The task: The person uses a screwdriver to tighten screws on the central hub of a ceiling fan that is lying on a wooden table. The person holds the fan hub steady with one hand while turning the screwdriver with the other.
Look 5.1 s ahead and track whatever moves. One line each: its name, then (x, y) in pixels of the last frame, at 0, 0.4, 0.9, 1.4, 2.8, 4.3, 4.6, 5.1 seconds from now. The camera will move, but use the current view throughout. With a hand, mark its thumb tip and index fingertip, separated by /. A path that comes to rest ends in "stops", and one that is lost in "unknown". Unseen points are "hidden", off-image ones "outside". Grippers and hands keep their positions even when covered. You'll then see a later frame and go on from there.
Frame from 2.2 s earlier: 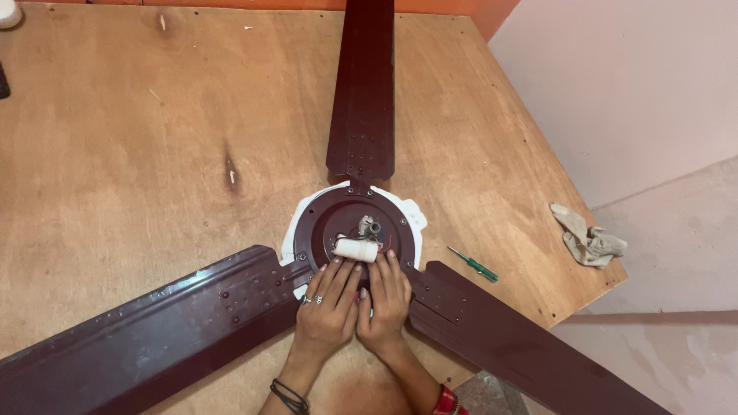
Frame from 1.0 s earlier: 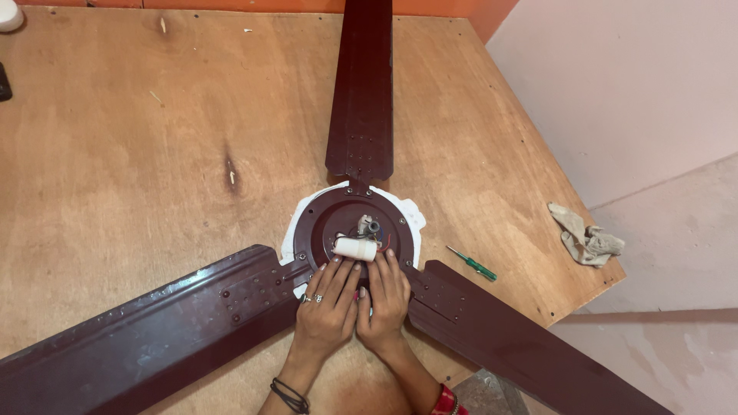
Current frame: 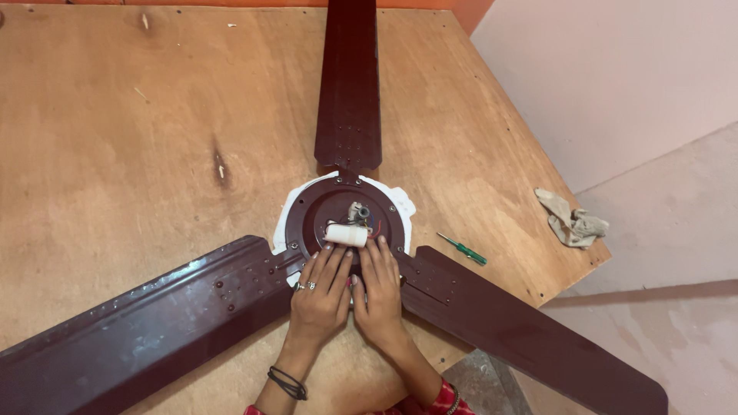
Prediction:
green screwdriver: (464, 249) (464, 249) (458, 245) (457, 244) (415, 268) (415, 252) (413, 253) (395, 253)
right hand: (357, 278)/(363, 244) (410, 298)/(399, 279) (470, 248)/(475, 241) (465, 251)/(469, 244) (419, 265)/(421, 260) (422, 252)/(421, 244) (416, 250)/(418, 243) (410, 258)/(391, 245)

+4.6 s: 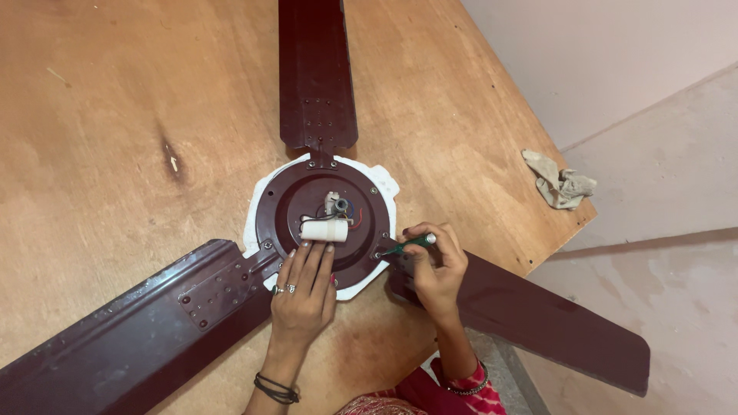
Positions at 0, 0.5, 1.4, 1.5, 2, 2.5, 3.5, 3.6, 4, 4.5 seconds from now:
green screwdriver: (408, 246) (388, 246) (408, 254) stops
right hand: (410, 241)/(411, 234) (404, 249)/(383, 237) (400, 251)/(408, 235) (398, 253)/(417, 230) (410, 252)/(430, 238) (409, 255)/(428, 239) (417, 249)/(424, 239) (421, 249)/(423, 241) (415, 255)/(422, 247) (413, 257)/(425, 241)

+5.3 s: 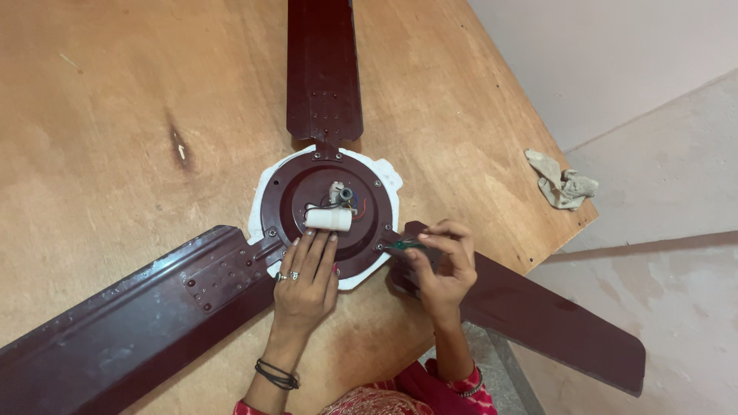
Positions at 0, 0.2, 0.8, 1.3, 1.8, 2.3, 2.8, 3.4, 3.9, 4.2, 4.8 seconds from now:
right hand: (409, 246)/(422, 237) (414, 241)/(420, 235) (422, 240)/(432, 230) (422, 238)/(435, 234) (413, 242)/(431, 240) (412, 246)/(425, 233) (419, 238)/(431, 234) (421, 236)/(436, 236) (419, 241)/(427, 230) (414, 239)/(430, 236) (413, 244)/(432, 238)

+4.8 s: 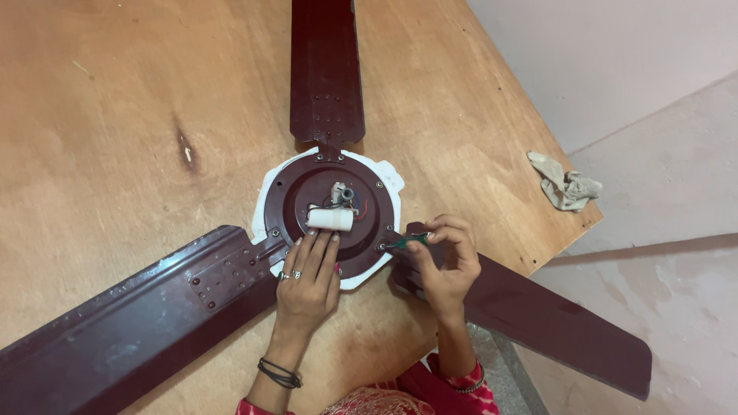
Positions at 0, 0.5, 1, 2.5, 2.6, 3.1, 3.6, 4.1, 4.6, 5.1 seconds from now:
right hand: (413, 242)/(431, 236) (426, 233)/(435, 228) (414, 237)/(432, 231) (423, 236)/(422, 231) (419, 238)/(421, 229) (422, 239)/(423, 231) (407, 244)/(418, 232) (421, 240)/(425, 231) (416, 236)/(427, 226) (441, 239)/(443, 230)

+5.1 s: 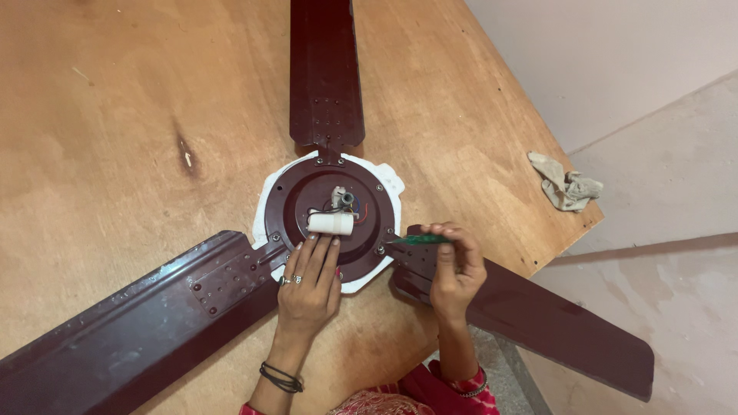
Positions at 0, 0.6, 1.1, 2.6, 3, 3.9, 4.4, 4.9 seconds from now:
green screwdriver: (420, 239) (404, 247) hidden hidden hidden hidden hidden (464, 179)
small metal screw: (382, 250) (382, 249) (382, 248) (383, 250) (383, 250) (439, 217) (427, 207) (423, 199)
right hand: (442, 242)/(443, 232) (374, 248)/(393, 240) (384, 253)/(381, 240) (374, 259)/(393, 246) (378, 257)/(395, 249) (442, 219)/(444, 212) (429, 207)/(430, 204) (462, 191)/(451, 168)

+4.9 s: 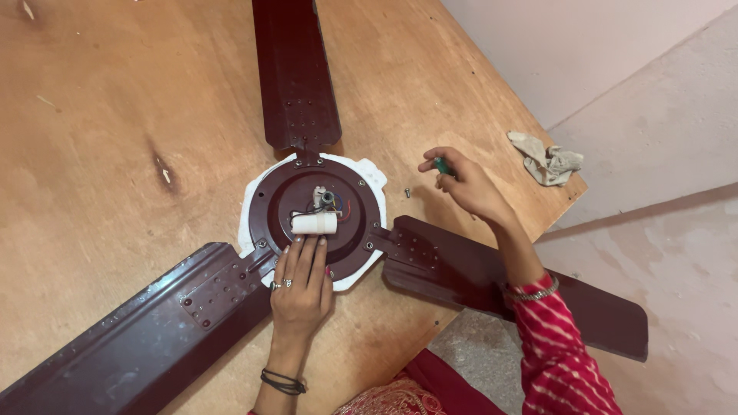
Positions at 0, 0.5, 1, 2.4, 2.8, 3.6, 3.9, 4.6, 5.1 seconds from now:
green screwdriver: (443, 167) (413, 213) (407, 210) stops
right hand: (441, 179)/(429, 158) (416, 216)/(424, 196) (409, 214)/(420, 194) (407, 208)/(419, 190) (401, 208)/(413, 191) (401, 211)/(411, 190) (408, 204)/(419, 185) (401, 205)/(411, 188) (399, 203)/(408, 187)

